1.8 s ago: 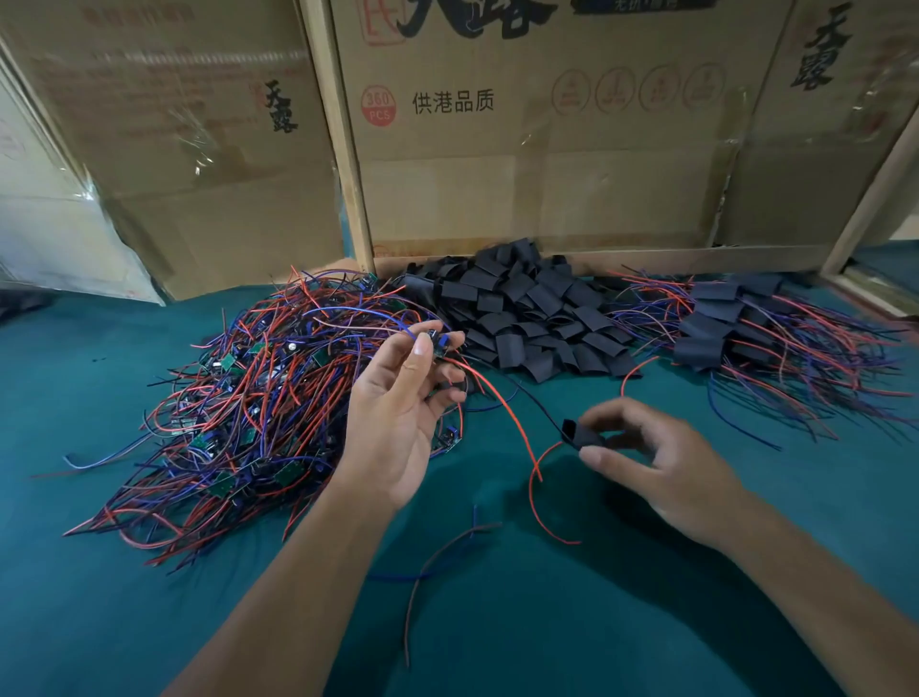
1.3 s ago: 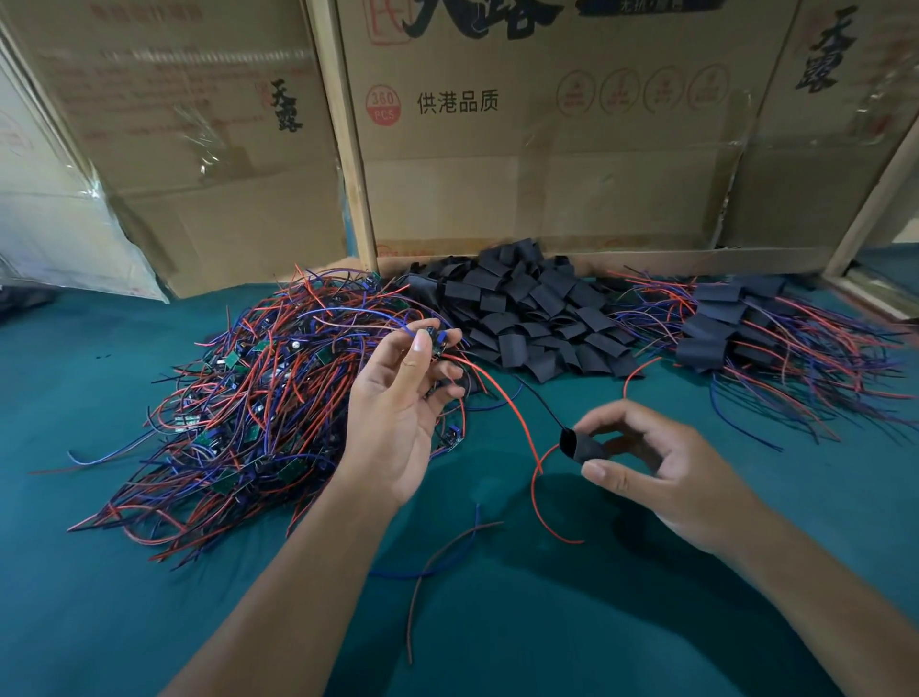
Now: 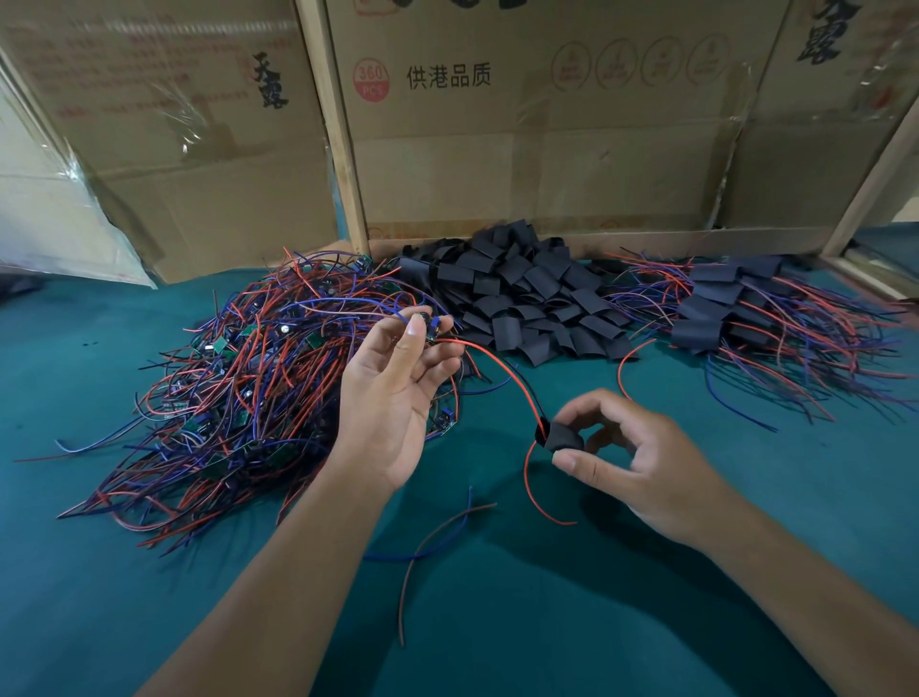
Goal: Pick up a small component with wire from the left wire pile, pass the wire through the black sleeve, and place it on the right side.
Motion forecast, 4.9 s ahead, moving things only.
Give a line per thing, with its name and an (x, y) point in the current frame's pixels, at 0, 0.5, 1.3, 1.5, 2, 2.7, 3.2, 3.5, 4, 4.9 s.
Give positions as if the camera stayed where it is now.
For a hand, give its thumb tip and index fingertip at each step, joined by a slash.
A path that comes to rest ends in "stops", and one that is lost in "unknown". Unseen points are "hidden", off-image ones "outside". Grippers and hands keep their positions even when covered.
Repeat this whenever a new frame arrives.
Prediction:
small circuit board with wires: (431, 325) (513, 374) (554, 395) (556, 394) (557, 406) (555, 417) (643, 293) hidden hidden (753, 254)
black sleeve: (559, 437) (588, 402) (586, 407) (587, 407) (580, 409) (566, 422) (651, 293) hidden hidden (753, 252)
left hand: (418, 323)/(423, 319) (507, 372)/(514, 364) (533, 403)/(547, 393) (538, 401)/(540, 390) (544, 408)/(542, 402) (542, 416)/(544, 416) (525, 399)/(537, 404) (522, 400)/(541, 415) (523, 399)/(543, 412) (489, 384)/(509, 390)
right hand: (557, 453)/(556, 427) (579, 422)/(585, 407) (578, 423)/(585, 397) (581, 420)/(585, 397) (575, 423)/(574, 397) (568, 431)/(570, 408) (648, 312)/(670, 293) (774, 226)/(773, 210) (681, 265)/(695, 248) (431, 293)/(439, 309)

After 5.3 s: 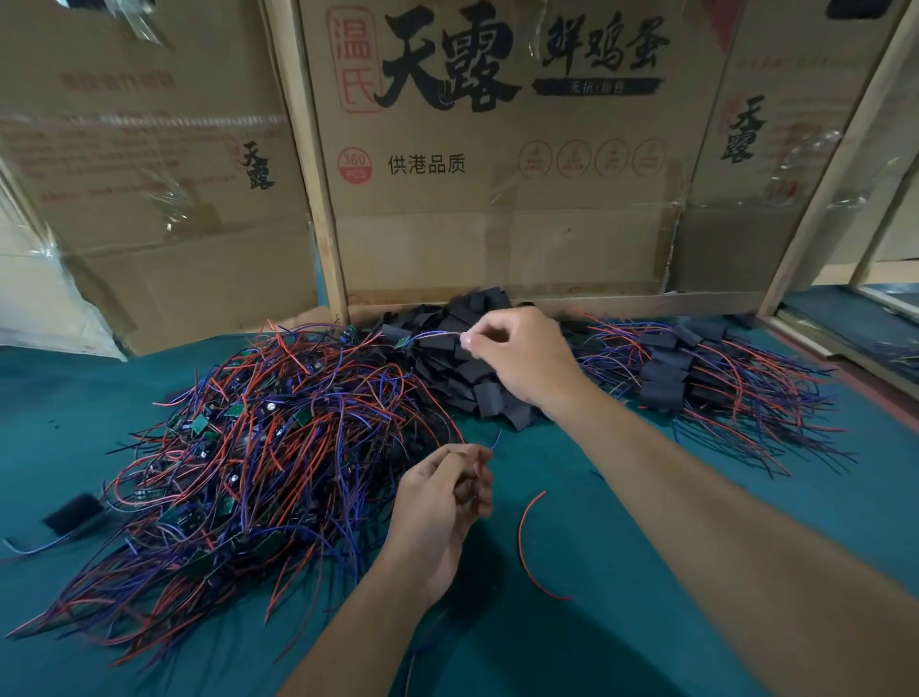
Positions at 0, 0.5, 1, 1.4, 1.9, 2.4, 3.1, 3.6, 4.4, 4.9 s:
small circuit board with wires: (404, 342) (481, 434) (481, 440) (423, 424) (434, 429) (434, 432) (465, 439) (371, 394) (387, 397) (383, 397)
black sleeve: hidden hidden hidden hidden hidden (481, 422) (504, 456) (521, 508) (494, 517) (489, 520)
left hand: (473, 454)/(490, 460) (487, 447)/(484, 439) (482, 437)/(476, 458) (413, 403)/(406, 445) (423, 410)/(425, 429) (424, 410)/(451, 419) (461, 416)/(473, 431) (359, 384)/(375, 379) (377, 390)/(388, 384) (375, 390)/(387, 382)
right hand: (465, 333)/(468, 352) (589, 452)/(589, 460) (595, 443)/(594, 455) (527, 446)/(520, 453) (462, 407)/(473, 397) (488, 426)/(487, 440) (498, 469)/(495, 461) (514, 535)/(533, 516) (484, 544)/(512, 528) (476, 548)/(502, 532)

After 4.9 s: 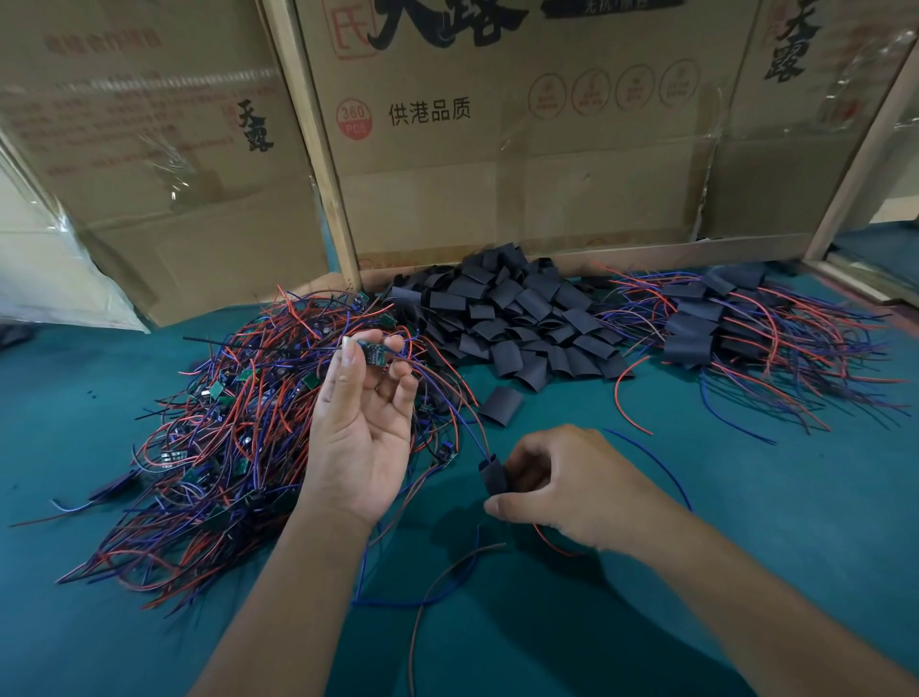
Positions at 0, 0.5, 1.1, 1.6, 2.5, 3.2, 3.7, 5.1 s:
small circuit board with wires: (375, 354) (424, 372) (490, 400) (500, 408) (506, 419) (581, 366) hidden hidden
black sleeve: (495, 477) (503, 432) (523, 407) (521, 413) (518, 421) (584, 366) hidden hidden
left hand: (363, 346)/(381, 339) (411, 359)/(431, 364) (479, 394)/(486, 388) (490, 402)/(481, 404) (497, 429)/(514, 446) (510, 427)/(522, 435) (507, 429)/(522, 440) (509, 443)/(523, 458)
right hand: (482, 504)/(510, 489) (491, 455)/(506, 442) (517, 431)/(520, 390) (520, 440)/(520, 399) (514, 444)/(507, 401) (578, 372)/(579, 376) (672, 214)/(695, 193) (415, 419)/(423, 390)

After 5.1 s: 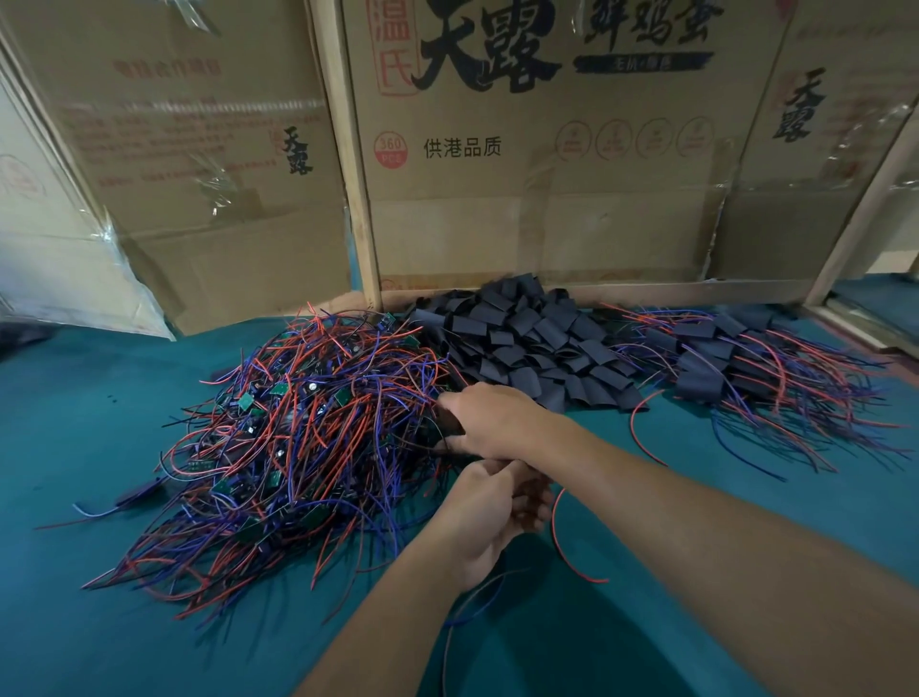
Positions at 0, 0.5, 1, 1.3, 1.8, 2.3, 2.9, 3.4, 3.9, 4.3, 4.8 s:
small circuit board with wires: hidden (484, 365) (556, 435) (561, 445) (577, 475) (592, 517) (515, 415) (495, 403) (506, 410) (526, 418) (485, 404)
left hand: (535, 469)/(549, 484) (533, 463)/(549, 482) (549, 430)/(547, 454) (569, 465)/(553, 462) (584, 479)/(566, 489) (597, 515)/(588, 531) (514, 415)/(528, 430) (497, 410)/(492, 430) (521, 422)/(499, 422) (533, 429)/(523, 432) (482, 404)/(502, 408)
right hand: (439, 440)/(446, 412) (456, 370)/(467, 336) (562, 431)/(555, 430) (576, 433)/(554, 429) (597, 463)/(604, 455) (612, 481)/(634, 460) (644, 394)/(649, 408) (516, 399)/(564, 388) (592, 400)/(590, 391) (582, 412)/(580, 400) (569, 420)/(582, 404)

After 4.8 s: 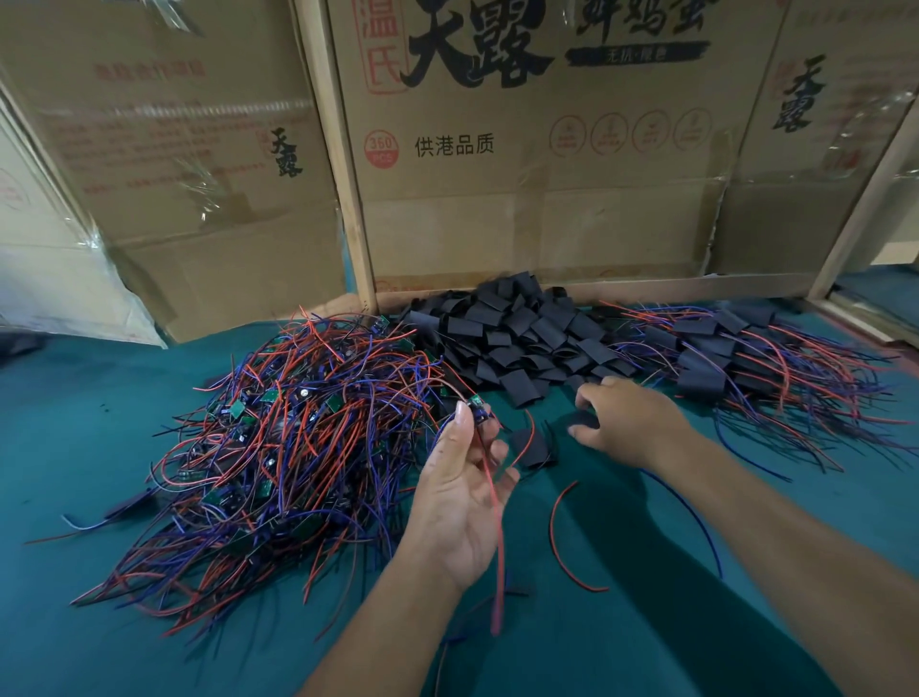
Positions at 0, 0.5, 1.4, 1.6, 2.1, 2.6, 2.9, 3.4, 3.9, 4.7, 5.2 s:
small circuit board with wires: (478, 410) (478, 410) (526, 415) (537, 416) (479, 392) (461, 389) (462, 395) (515, 424) (515, 454) (521, 457) (503, 447)
black sleeve: (582, 421) (588, 424) (607, 432) stops
left hand: (474, 410)/(496, 413) (492, 417)/(507, 404) (615, 476)/(589, 446) (565, 439)/(529, 397) (486, 394)/(485, 389) (469, 389)/(468, 379) (473, 390)/(470, 387) (529, 425)/(526, 421) (526, 458)/(523, 464) (553, 447)/(532, 480) (531, 435)/(509, 468)
right hand: (567, 422)/(580, 405) (564, 413)/(576, 406) (552, 383)/(586, 391) (531, 411)/(567, 413) (576, 288)/(585, 308) (590, 430)/(629, 421) (577, 432)/(606, 427) (620, 370)/(569, 363) (625, 406)/(605, 412) (597, 419)/(579, 417) (525, 393)/(534, 372)

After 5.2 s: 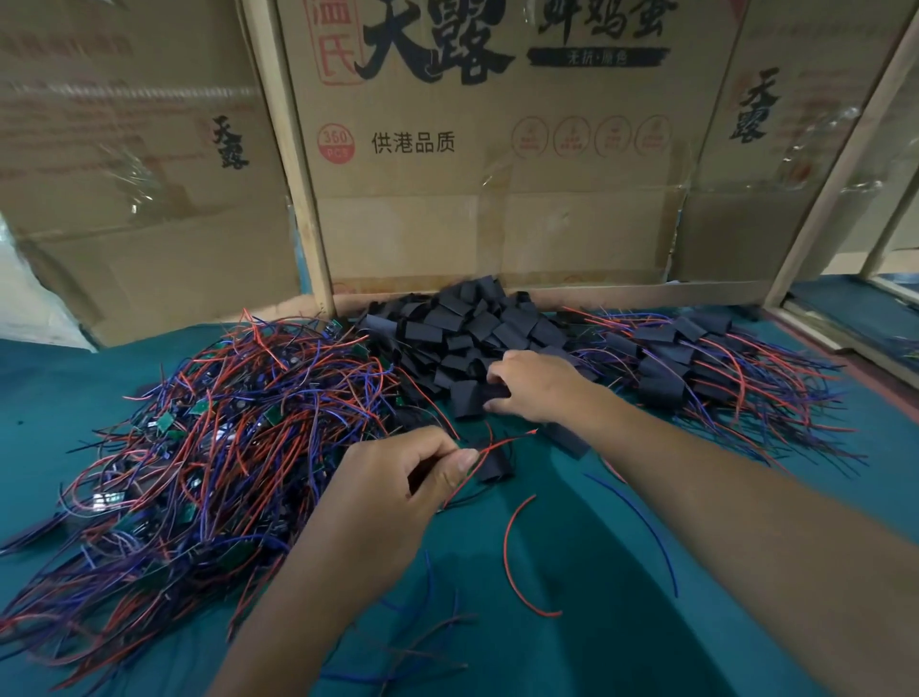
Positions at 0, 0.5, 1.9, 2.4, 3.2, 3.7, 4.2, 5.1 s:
small circuit board with wires: (445, 467) (435, 454) (461, 473) (454, 497) (483, 501) (493, 468) (522, 453) (519, 473)
black sleeve: hidden (535, 378) (591, 415) (505, 472) (546, 462) (531, 448) (573, 440) (570, 457)
left hand: (474, 455)/(453, 489) (463, 437)/(448, 477) (484, 455)/(481, 501) (440, 440)/(466, 461) (496, 526)/(476, 510) (492, 482)/(484, 482) (527, 480)/(517, 467) (520, 489)/(511, 488)
right hand: (484, 402)/(495, 380) (527, 385)/(531, 378) (599, 432)/(567, 384) (502, 498)/(494, 453) (537, 448)/(535, 459) (521, 453)/(509, 428) (580, 438)/(554, 414) (576, 451)/(550, 432)

